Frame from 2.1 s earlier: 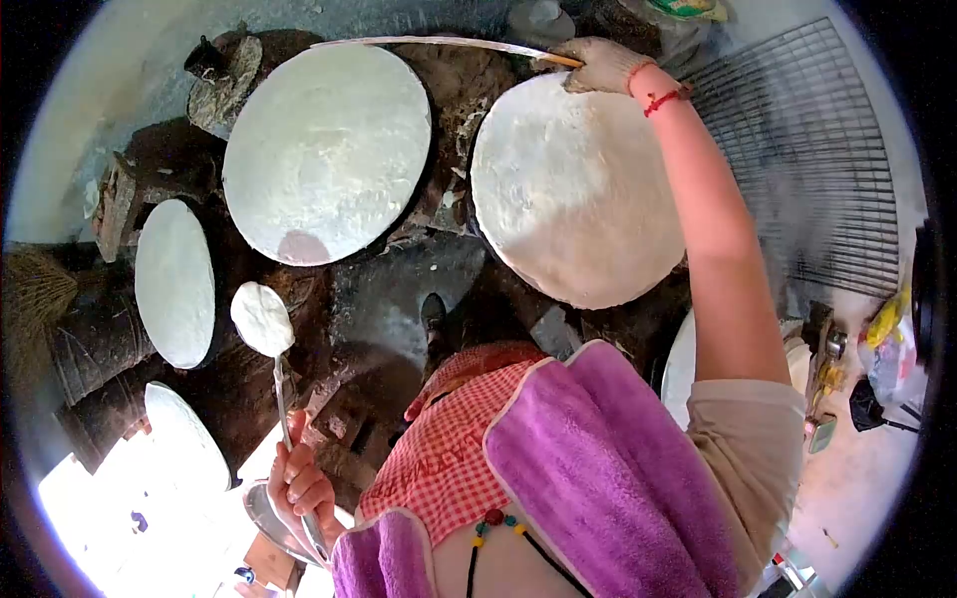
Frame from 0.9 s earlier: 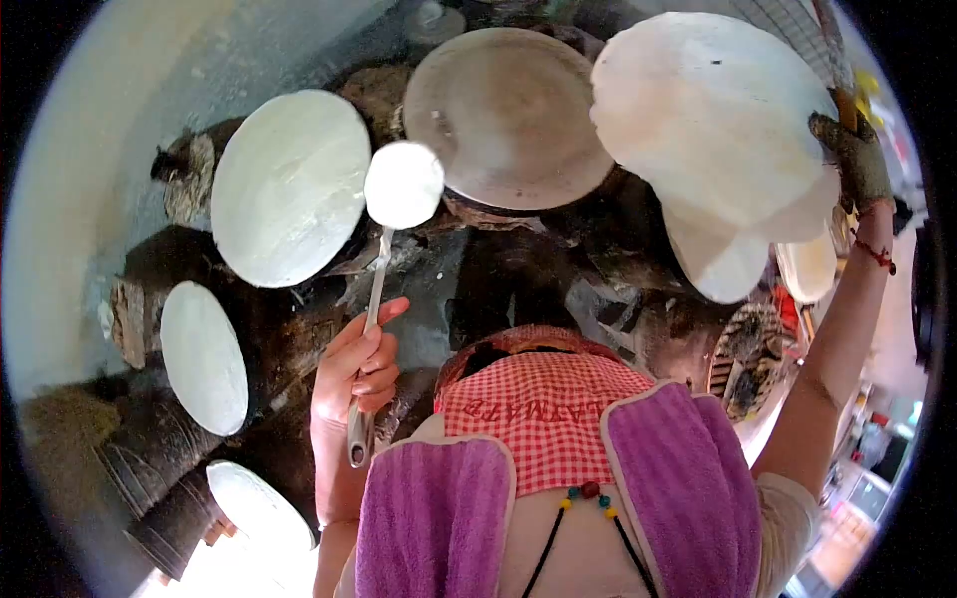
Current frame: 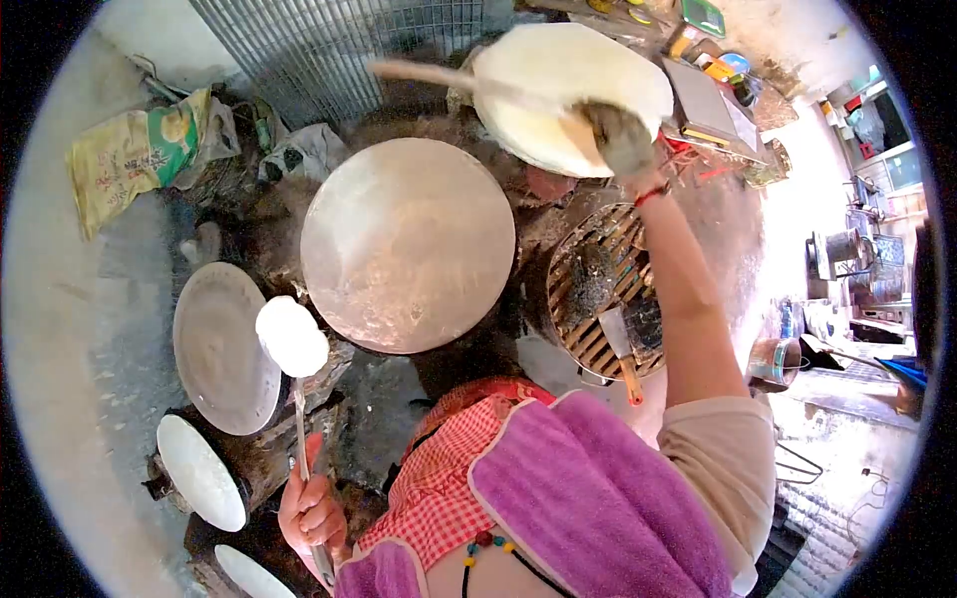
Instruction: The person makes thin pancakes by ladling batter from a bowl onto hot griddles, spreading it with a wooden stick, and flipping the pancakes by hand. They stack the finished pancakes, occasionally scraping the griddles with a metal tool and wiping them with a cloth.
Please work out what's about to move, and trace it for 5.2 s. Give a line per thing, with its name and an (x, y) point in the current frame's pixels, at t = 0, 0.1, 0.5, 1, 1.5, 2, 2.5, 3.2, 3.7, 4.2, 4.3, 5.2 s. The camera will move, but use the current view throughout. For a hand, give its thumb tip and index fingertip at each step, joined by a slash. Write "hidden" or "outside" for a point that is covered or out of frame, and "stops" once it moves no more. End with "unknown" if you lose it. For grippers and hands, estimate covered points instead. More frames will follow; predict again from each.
metal ladle: (293, 344) (302, 330) (412, 240) (300, 141) (213, 411) (198, 540) (200, 537) (167, 540) (188, 516) (166, 515) (182, 510) (174, 522)
long flat wooden stick: (486, 88) (494, 121) (392, 206) (313, 406) (254, 501) (244, 585) (239, 581) outside (221, 569) (218, 583) (215, 564) (224, 591)
dark greasy wiping cloth: (643, 321) (643, 321) (643, 321) (642, 297) (640, 267) (211, 417) (196, 403) (189, 373) (202, 387) (199, 372) (205, 381) (215, 398)
left hand: (291, 474)/(316, 440) (293, 463)/(323, 428) (346, 365)/(377, 333) (248, 358)/(275, 334) (233, 498)/(237, 488) (240, 588)/(233, 579) (235, 588)/(229, 578) outside (216, 570)/(209, 562) (202, 578)/(200, 573) (209, 565)/(203, 558) (206, 583)/(209, 582)
right hand: (599, 127)/(586, 102) (597, 158)/(579, 137) (477, 304)/(452, 255) (615, 273)/(638, 245) (611, 273)/(615, 253) (226, 431)/(212, 420) (208, 413)/(199, 399) (205, 387)/(202, 373) (210, 401)/(199, 384) (211, 396)/(208, 383) (211, 398)/(204, 387) (218, 419)/(212, 417)

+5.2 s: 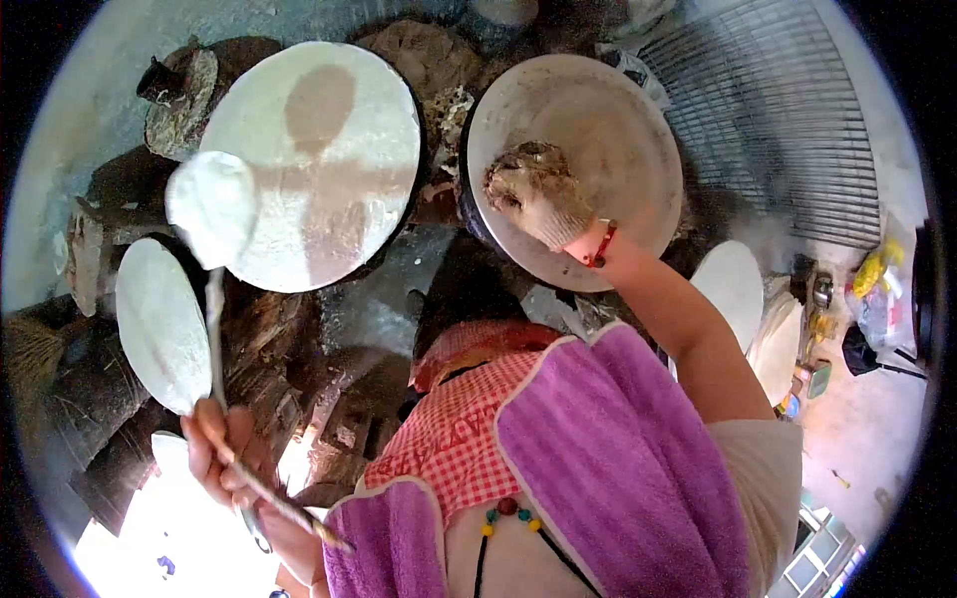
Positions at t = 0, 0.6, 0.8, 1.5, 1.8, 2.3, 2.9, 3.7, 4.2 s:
metal ladle: (212, 218) (269, 250) (369, 241) (759, 283) (791, 268) (682, 203) (558, 17) (238, 204) (211, 313)
long flat wooden stick: (254, 481) (251, 452) (296, 445) (681, 401) (729, 312) (662, 277) (664, 240) (662, 228) (609, 153)
dark greasy wiping cloth: (523, 175) (507, 157) (578, 301) (696, 450) (680, 462) stops
left hand: (182, 417)/(213, 437) (213, 419)/(243, 434) (253, 403)/(296, 427) (699, 350)/(722, 376) (743, 306)/(727, 309) (602, 256)/(629, 224) (524, 131)/(520, 107) (343, 330)/(336, 295) (358, 394)/(345, 357)
right hand: (499, 196)/(498, 183) (482, 173)/(481, 161) (556, 325)/(560, 312) (727, 440)/(728, 437) (721, 359)/(709, 334) (625, 354)/(637, 334) (633, 292)/(642, 275) (668, 255)/(658, 238) (619, 237)/(615, 208)

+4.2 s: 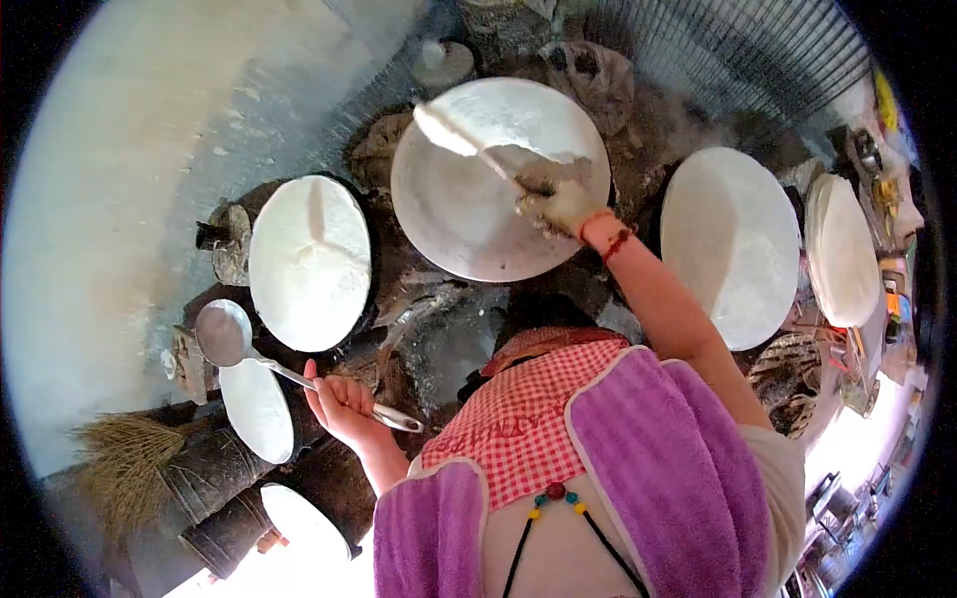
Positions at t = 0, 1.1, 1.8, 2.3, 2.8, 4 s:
metal ladle: (227, 336) (261, 250) (400, 257) (292, 215) (250, 313) (250, 323)
long flat wooden stick: (481, 152) (472, 152) (507, 260) (423, 223) (547, 240) (547, 224)
left hand: (315, 381)/(310, 361) (313, 320)/(315, 305) (399, 363)/(381, 331) (323, 339)/(336, 314) (293, 375)/(301, 358) (314, 388)/(318, 366)
right hand: (531, 214)/(525, 192) (548, 175)/(538, 158) (586, 312)/(583, 286) (431, 292)/(434, 283) (572, 308)/(568, 315) (564, 276)/(572, 247)

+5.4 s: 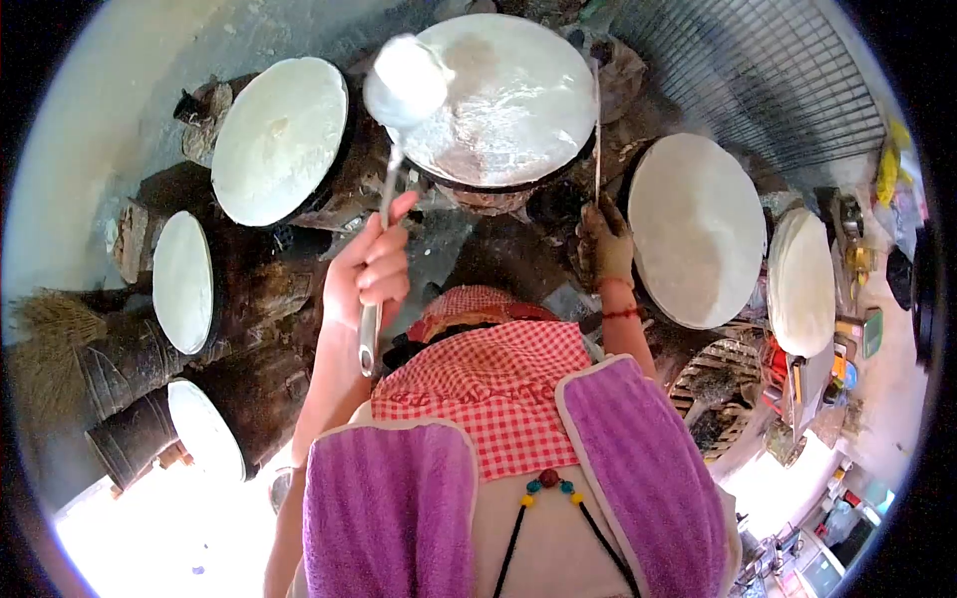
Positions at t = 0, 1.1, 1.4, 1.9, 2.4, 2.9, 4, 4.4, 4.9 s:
metal ladle: (404, 93) (167, 324) (165, 328) (157, 334) (166, 345) (194, 360) (480, 412) (304, 444) (313, 552)
long flat wooden stick: (598, 157) (307, 54) (252, 46) (242, 53) (220, 36) outside (832, 265) (813, 342) (314, 493)
thin round white pancake: (280, 141) (280, 141) (280, 141) (275, 143) (238, 138) (224, 162) (845, 329) (843, 321) hidden
left hand: (373, 218)/(413, 202) (189, 391)/(193, 367) (183, 398)/(187, 367) (174, 396)/(179, 365) (189, 410)/(192, 381) (214, 429)/(222, 408) (333, 568)/(451, 530) (294, 581)/(357, 565) (345, 552)/(338, 544)
right hand: (570, 217)/(572, 201) (321, 123)/(322, 123) (281, 62)/(285, 44) (269, 68)/(273, 53) (240, 52)/(240, 33) (244, 49)/(284, 13) (818, 360)/(828, 346) (797, 372)/(806, 351) (369, 499)/(352, 482)

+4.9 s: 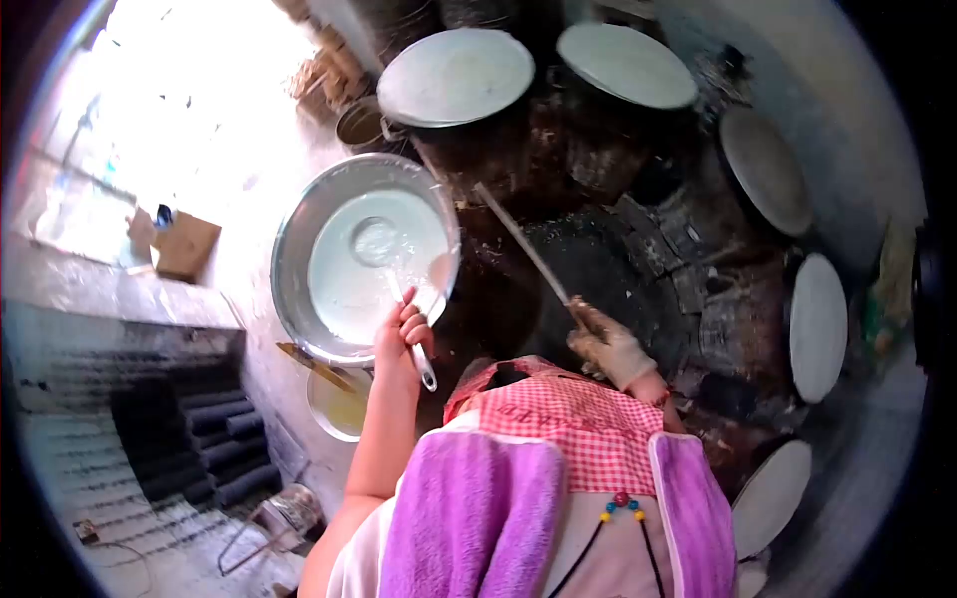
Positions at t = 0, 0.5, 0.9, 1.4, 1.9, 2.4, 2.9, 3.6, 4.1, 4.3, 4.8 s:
metal ladle: (377, 247) (375, 260) (375, 253) (183, 146) (301, 239) (335, 196) (287, 183) (339, 166) (331, 229) (332, 215) (439, 16)
long flat wooden stick: (531, 254) (400, 248) (423, 262) (294, 142) (439, 229) (448, 101) (483, 131) (500, 100) (490, 98) (500, 90) (554, 123)
left hand: (395, 299)/(410, 287) (376, 302)/(380, 310) (392, 277)/(403, 279) (223, 214)/(246, 184) (287, 300)/(300, 272) (322, 253)/(343, 229) (310, 279)/(331, 248) (340, 257)/(368, 223) (322, 288)/(344, 266) (322, 282)/(345, 258) (418, 55)/(447, 41)
right hand: (576, 338)/(574, 308) (426, 261)/(432, 257) (467, 279)/(457, 267) (384, 158)/(354, 150) (525, 215)/(509, 218) (490, 126)/(484, 119) (529, 161)/(523, 158) (544, 144)/(540, 130) (525, 151)/(523, 136) (528, 141)/(527, 125) (580, 165)/(576, 153)

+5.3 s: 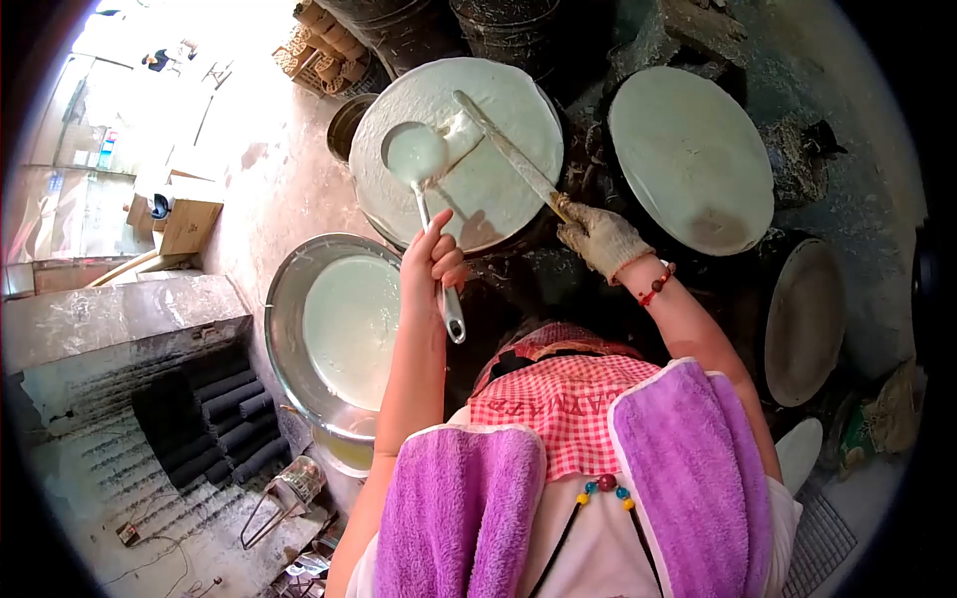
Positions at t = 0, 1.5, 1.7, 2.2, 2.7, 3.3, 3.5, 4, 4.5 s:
metal ladle: (414, 158) (273, 308) (264, 310) (381, 196) (836, 393) (847, 392) (869, 318) (833, 250) (807, 129)
long flat wooden stick: (516, 157) (422, 187) (480, 194) (548, 261) (770, 436) (789, 438) (818, 401) (829, 361) (831, 401)
left hand: (430, 224)/(449, 211) (283, 363)/(291, 344) (274, 373)/(283, 353) (341, 270)/(369, 258) (788, 382)/(790, 400) (828, 399)/(826, 395) (837, 352)/(838, 335) (793, 278)/(788, 272) (765, 219)/(764, 206)
right hand: (564, 231)/(560, 202) (484, 239)/(480, 211) (525, 246)/(524, 215) (600, 345)/(600, 319) (721, 477)/(723, 458) (753, 466)/(756, 457) (784, 425)/(785, 414) (795, 396)/(800, 390) (805, 415)/(803, 410)

